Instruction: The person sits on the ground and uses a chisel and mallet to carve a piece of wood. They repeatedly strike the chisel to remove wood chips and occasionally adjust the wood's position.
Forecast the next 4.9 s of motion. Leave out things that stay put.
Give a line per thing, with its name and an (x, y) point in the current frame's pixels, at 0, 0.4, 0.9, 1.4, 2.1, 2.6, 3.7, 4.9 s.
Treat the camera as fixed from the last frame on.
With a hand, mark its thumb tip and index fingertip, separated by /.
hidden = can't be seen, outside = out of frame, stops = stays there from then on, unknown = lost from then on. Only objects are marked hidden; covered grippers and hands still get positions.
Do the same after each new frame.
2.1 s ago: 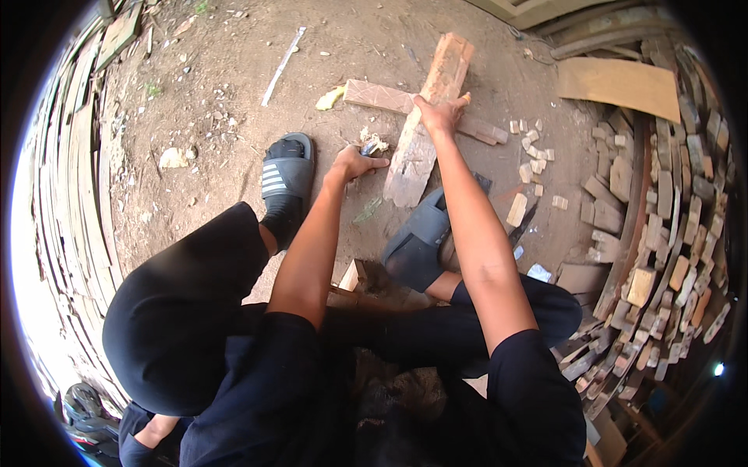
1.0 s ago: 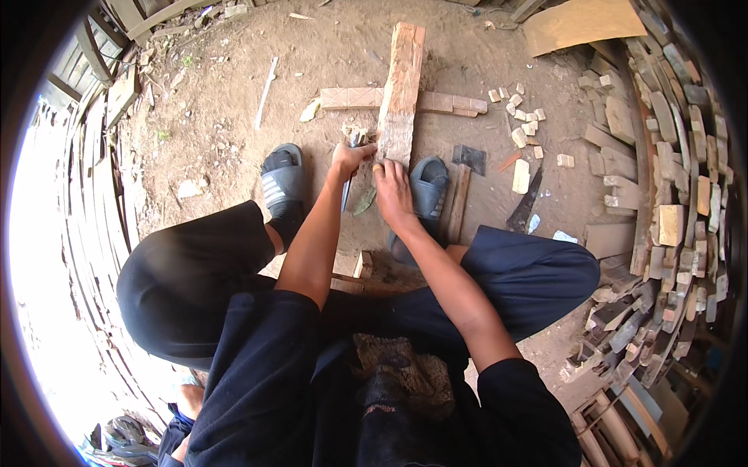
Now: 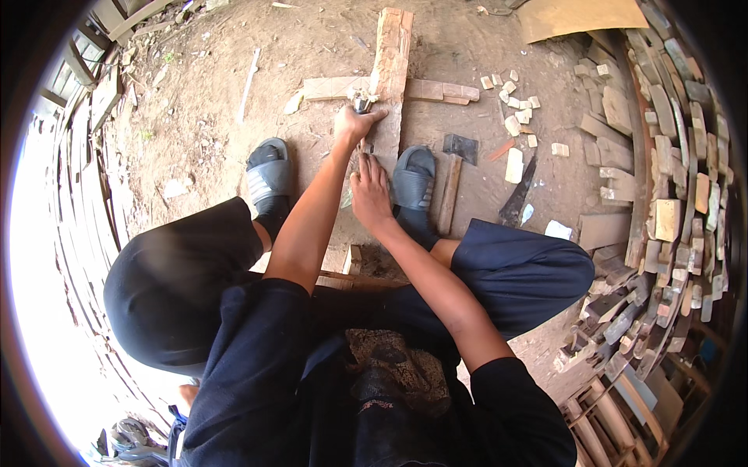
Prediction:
chisel with frayed handle: (361, 117) (340, 126) (354, 122) (366, 108) (362, 107) (369, 110) (331, 138) (344, 107)
left hand: (384, 114)/(357, 118) (366, 114)/(357, 112) (371, 128)/(360, 122) (392, 102)/(351, 102) (382, 97)/(356, 93) (390, 103)/(356, 94) (354, 118)/(342, 131) (370, 100)/(355, 105)
right hand: (359, 186)/(360, 176) (358, 187)/(359, 177) (356, 188)/(358, 176) (358, 188)/(358, 176) (354, 188)/(355, 175) (358, 190)/(359, 175) (355, 192)/(358, 178) (625, 355)/(616, 302)

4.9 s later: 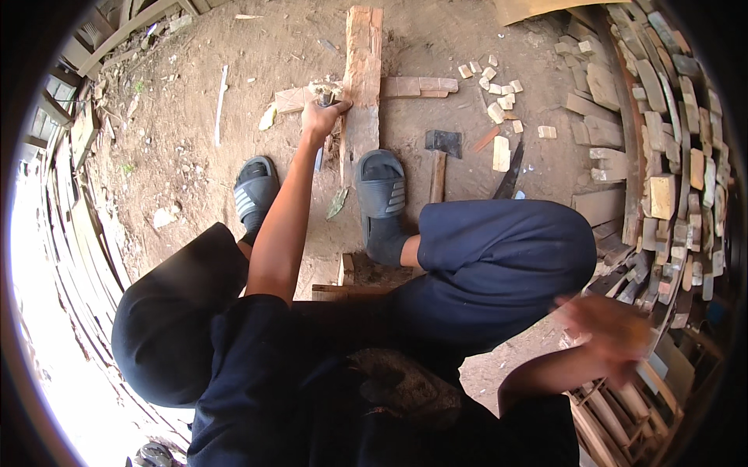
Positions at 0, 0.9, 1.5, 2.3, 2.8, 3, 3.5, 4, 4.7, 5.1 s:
chisel with frayed handle: (324, 114) (327, 126) (317, 130) (380, 57) (387, 65) (389, 61) (389, 53) (392, 61) stops
hatchet with wooden handle: (439, 167) (447, 169) (446, 166) (444, 166) (445, 159) (451, 150) (474, 15) (460, 7) (457, 4) (457, 11)
left hand: (348, 104)/(335, 110) (347, 105)/(342, 113) (335, 103)/(328, 111) (408, 23)/(394, 35) (403, 38)/(392, 30) (402, 39)/(387, 34) (402, 39)/(395, 23) stops
right hand: (614, 377)/(606, 328) (435, 196)/(451, 188) (432, 160)/(424, 161) (432, 159)/(424, 162) (437, 157)/(433, 161) (441, 155)/(442, 157) (467, 26)/(458, 18) (462, 19)/(454, 14) (461, 16)/(450, 11) (460, 25)/(455, 20)

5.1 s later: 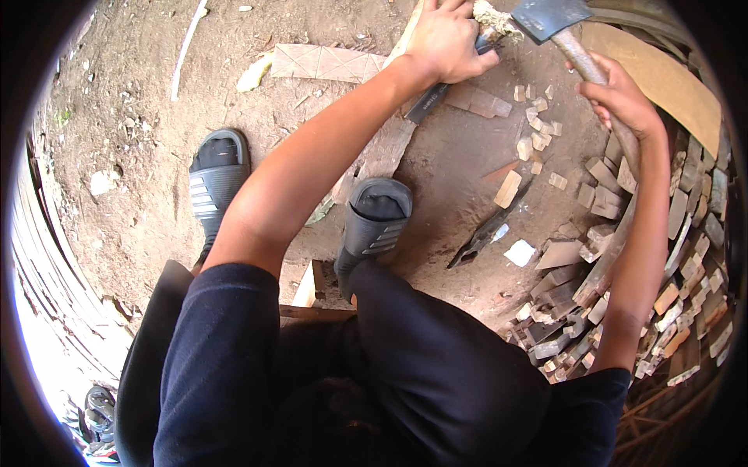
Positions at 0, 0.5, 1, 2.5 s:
chisel with frayed handle: (458, 68) (460, 74) (463, 46) (425, 68)
hatchet with wooden handle: (586, 65) (584, 71) (606, 87) (577, 79)
left hand: (496, 55)/(498, 20) (491, 64)/(496, 25) (508, 26)/(487, 1) (455, 55)/(444, 32)
right hand: (580, 87)/(570, 66) (580, 96)/(570, 71) (595, 110)/(591, 82) (568, 108)/(575, 66)

